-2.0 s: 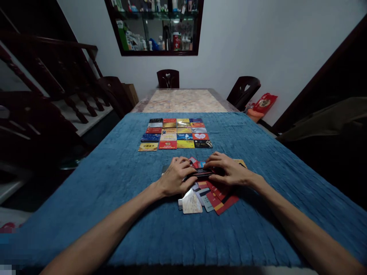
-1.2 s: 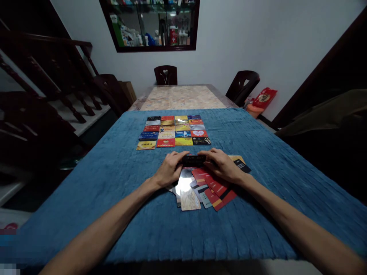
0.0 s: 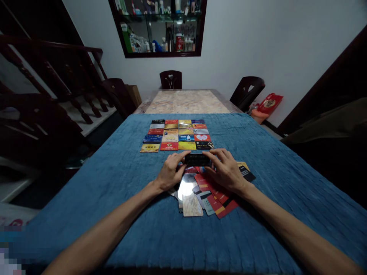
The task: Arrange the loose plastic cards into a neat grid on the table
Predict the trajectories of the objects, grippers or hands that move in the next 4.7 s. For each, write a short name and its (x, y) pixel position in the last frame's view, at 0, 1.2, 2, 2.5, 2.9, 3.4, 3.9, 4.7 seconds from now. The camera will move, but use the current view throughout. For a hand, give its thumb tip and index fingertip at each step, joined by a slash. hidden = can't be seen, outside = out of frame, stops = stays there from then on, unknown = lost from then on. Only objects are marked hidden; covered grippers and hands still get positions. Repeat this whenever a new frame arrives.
black card with white lettering: (197, 160) (185, 146) (166, 124) (158, 118) stops
left hand: (184, 164)/(191, 152) (176, 154)/(183, 139) (157, 132)/(162, 124) (154, 124)/(156, 120) (152, 124)/(155, 122) stops
right hand: (206, 164)/(200, 151) (195, 155)/(191, 140) (172, 132)/(170, 124) (165, 123)/(162, 117) (163, 123)/(161, 118) (163, 123)/(161, 121) (164, 123)/(163, 122) (167, 122)/(164, 120)

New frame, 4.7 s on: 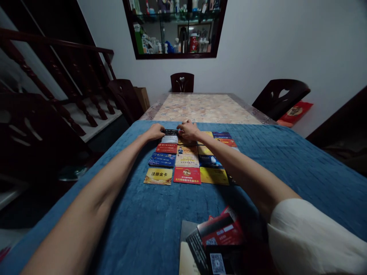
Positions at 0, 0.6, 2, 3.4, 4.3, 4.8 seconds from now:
red card with pale lettering: outside outside outside (257, 242) (244, 217) (245, 217)
left hand: (163, 135)/(166, 134) (163, 132)/(165, 133) outside outside/(264, 264) (236, 230)/(249, 226) (235, 231)/(248, 225)
right hand: (181, 133)/(177, 130) (190, 137)/(184, 131) (297, 235)/(282, 230) outside/(270, 251) (279, 229)/(260, 218) (281, 229)/(265, 217)

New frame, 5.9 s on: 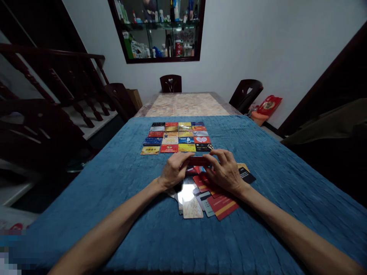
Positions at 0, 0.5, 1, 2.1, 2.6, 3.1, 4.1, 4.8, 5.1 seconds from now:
red card with pale lettering: (198, 161) (198, 159) (184, 159) (152, 130) (152, 132) (152, 133) (152, 133) stops
left hand: (188, 161)/(195, 155) (187, 162)/(194, 151) (177, 166)/(181, 151) (149, 136)/(152, 130) (149, 137)/(152, 134) (149, 138)/(153, 137) (150, 137)/(153, 137) (151, 131)/(153, 131) (158, 134)/(161, 134)
right hand: (207, 163)/(204, 157) (205, 162)/(204, 152) (193, 166)/(191, 153) (163, 136)/(162, 130) (161, 138)/(162, 134) (161, 138)/(163, 136) (163, 137)/(162, 135) (178, 138)/(175, 140) (188, 144)/(185, 146)

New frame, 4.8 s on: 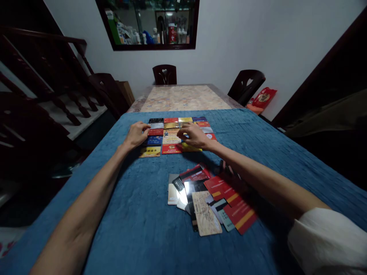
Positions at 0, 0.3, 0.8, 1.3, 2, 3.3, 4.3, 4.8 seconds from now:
dark maroon patterned card: (192, 173) (192, 173) (192, 173) (190, 170) (188, 170) (186, 159) (197, 152) (188, 167)
left hand: (148, 130)/(151, 129) (157, 133)/(161, 133) (181, 162)/(183, 162) (185, 172)/(185, 167) (183, 172)/(184, 170) (175, 165)/(180, 157) (176, 164)/(181, 159) (181, 167)/(184, 166)
right hand: (181, 137)/(177, 139) (193, 143)/(190, 146) (205, 162)/(200, 163) (197, 173)/(192, 172) (198, 176)/(188, 168) (197, 162)/(190, 155) (202, 147)/(196, 147) (187, 164)/(181, 164)

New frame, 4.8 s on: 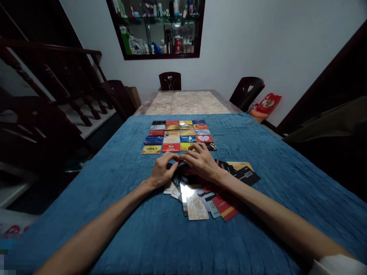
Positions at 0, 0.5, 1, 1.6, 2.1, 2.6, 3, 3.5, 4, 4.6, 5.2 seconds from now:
dark maroon patterned card: (183, 163) (181, 161) (181, 158) (183, 157) (183, 156) (200, 148) (222, 143) (225, 143) stops
left hand: (177, 162)/(180, 161) (172, 163)/(175, 162) (172, 162)/(176, 155) (173, 161)/(178, 153) (173, 160)/(178, 150) (192, 156)/(196, 142) (216, 150)/(216, 140) (223, 149)/(221, 143) (222, 149)/(220, 144) (219, 149)/(220, 146) (210, 171)/(213, 168)
right hand: (183, 160)/(178, 160) (192, 159)/(188, 158) (192, 156)/(187, 153) (192, 161)/(185, 151) (192, 161)/(185, 148) (208, 153)/(201, 140) (228, 149)/(222, 137) (231, 148)/(227, 141) (232, 148)/(227, 143) (231, 148)/(227, 144) (232, 147)/(228, 140)

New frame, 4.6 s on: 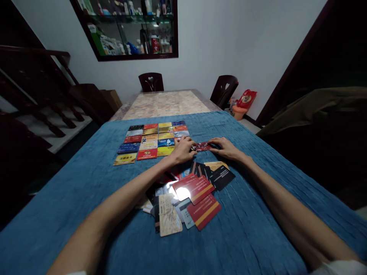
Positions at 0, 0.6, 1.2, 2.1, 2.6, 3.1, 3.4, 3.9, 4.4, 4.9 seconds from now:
red card with gold stripe: (201, 189) (201, 189) (201, 189) (191, 183) (189, 177) (186, 173) (187, 171) (186, 171) (185, 169) (186, 166)
left hand: (196, 152)/(197, 148) (184, 178)/(188, 174) (191, 195)/(193, 189) (188, 196)/(186, 192) (182, 183)/(184, 187) (174, 178)/(183, 170) (173, 179)/(183, 168) (171, 175)/(180, 166) (171, 173)/(178, 164) (175, 174)/(178, 157)
right hand: (209, 149)/(205, 145) (208, 148)/(205, 141) (196, 175)/(191, 174) (195, 192)/(196, 188) (194, 180)/(192, 182) (197, 171)/(189, 167) (196, 171)/(188, 166) (193, 174)/(187, 163) (193, 172)/(186, 161) (193, 170)/(185, 157)

